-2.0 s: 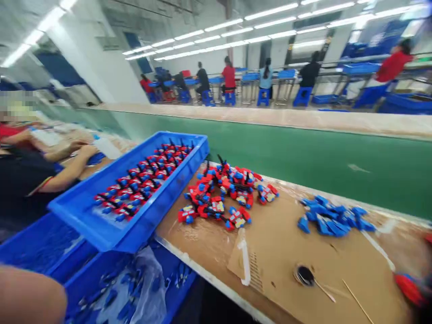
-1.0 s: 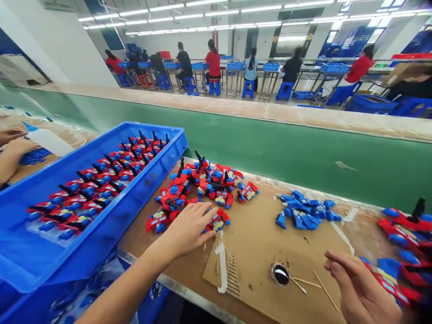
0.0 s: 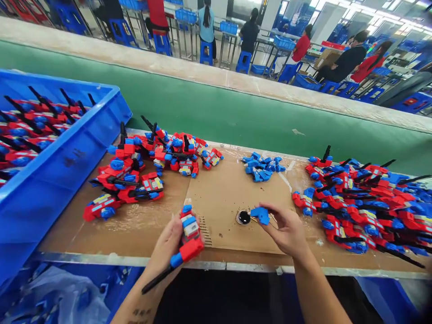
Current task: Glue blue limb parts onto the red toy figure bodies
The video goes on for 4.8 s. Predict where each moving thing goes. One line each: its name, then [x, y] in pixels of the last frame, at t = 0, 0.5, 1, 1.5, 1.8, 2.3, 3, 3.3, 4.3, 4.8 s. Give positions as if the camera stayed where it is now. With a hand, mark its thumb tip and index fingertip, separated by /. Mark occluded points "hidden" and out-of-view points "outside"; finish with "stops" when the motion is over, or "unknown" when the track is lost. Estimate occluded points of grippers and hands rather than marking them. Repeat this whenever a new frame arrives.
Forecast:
red toy robot body: [188, 236] [199, 233] [199, 234] [201, 235] [218, 236] [219, 238] [214, 239] [187, 228] [185, 230] hidden
blue limb part: [261, 215] [252, 216] [253, 203] [262, 203] [266, 229] [254, 232] [282, 215] [280, 166] [226, 153] [226, 153]
blue limb part: hidden hidden hidden hidden hidden hidden hidden hidden [246, 157] outside
left hand: [182, 219]/[194, 218] [204, 229]/[197, 215] [205, 230]/[198, 215] [206, 230]/[201, 214] [225, 231]/[223, 210] [226, 233]/[222, 212] [221, 232]/[218, 214] [194, 221]/[186, 207] [189, 225]/[184, 210] unknown
right hand: [262, 217]/[262, 203] [255, 219]/[247, 210] [248, 208]/[249, 197] [256, 210]/[258, 196] [263, 233]/[264, 217] [249, 235]/[248, 222] [278, 215]/[280, 201] [277, 167]/[277, 160] [243, 158]/[245, 156] unknown

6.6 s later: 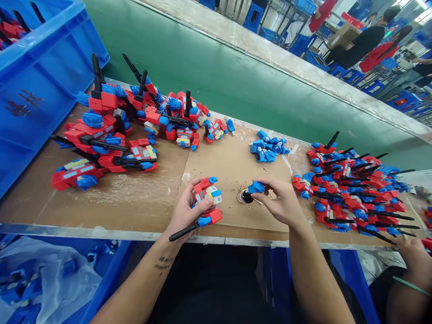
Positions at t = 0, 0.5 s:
red toy robot body: [207, 202] [219, 204]
blue limb part: [257, 188] [297, 188]
left hand: [214, 196]/[210, 180] [229, 199]/[220, 180]
right hand: [252, 193]/[253, 184] [297, 195]/[289, 179]

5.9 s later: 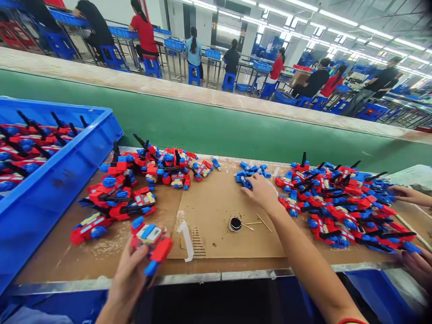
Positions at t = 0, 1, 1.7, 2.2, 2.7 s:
red toy robot body: [136, 249] [180, 241] stops
blue limb part: [247, 184] [248, 223] [242, 217] [240, 215] [246, 211]
right hand: [246, 187]/[246, 183] [242, 228]/[239, 219] [237, 226]/[236, 212] [234, 225]/[234, 211] [240, 221]/[243, 207]

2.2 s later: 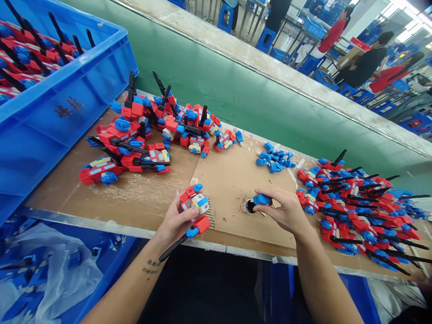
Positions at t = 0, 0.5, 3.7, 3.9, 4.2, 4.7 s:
red toy robot body: [195, 210] [198, 212] outside [417, 220] [406, 210] hidden
blue limb part: [262, 200] [275, 198] hidden hidden hidden hidden
right hand: [254, 208]/[255, 193] [266, 207]/[270, 193] outside [417, 206]/[419, 206] [396, 197]/[399, 201] unknown

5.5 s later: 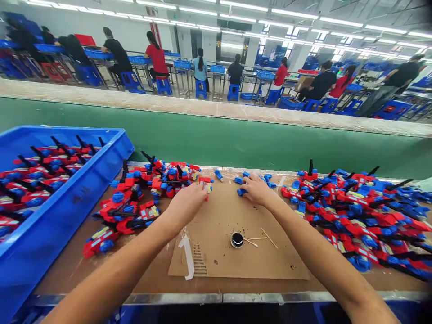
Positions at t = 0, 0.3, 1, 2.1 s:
red toy robot body: [205, 185] [199, 226] [189, 242] [213, 260]
blue limb part: [242, 191] [283, 211] [243, 242] [240, 240]
left hand: [191, 197]/[202, 199] [197, 239]/[197, 229] [196, 240]/[184, 227] [219, 263]/[210, 241]
right hand: [238, 193]/[242, 191] [269, 213]/[276, 199] [245, 240]/[238, 237] [237, 244]/[238, 227]

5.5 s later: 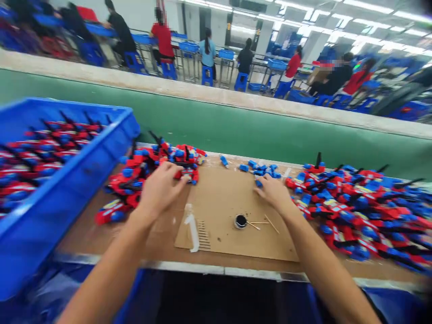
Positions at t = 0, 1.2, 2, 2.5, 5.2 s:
blue limb part: [259, 184] [301, 230] [243, 214] [250, 210] hidden
red toy robot body: [177, 172] [186, 175] [165, 195] [167, 242] hidden
red toy robot body: [190, 176] [185, 189] [177, 204] [177, 204] hidden
left hand: [189, 177]/[185, 170] [183, 180]/[191, 185] [176, 197]/[162, 183] [165, 238]/[171, 218] unknown
right hand: [256, 188]/[255, 182] [296, 234]/[292, 223] [244, 220]/[237, 209] [246, 217]/[246, 204] unknown

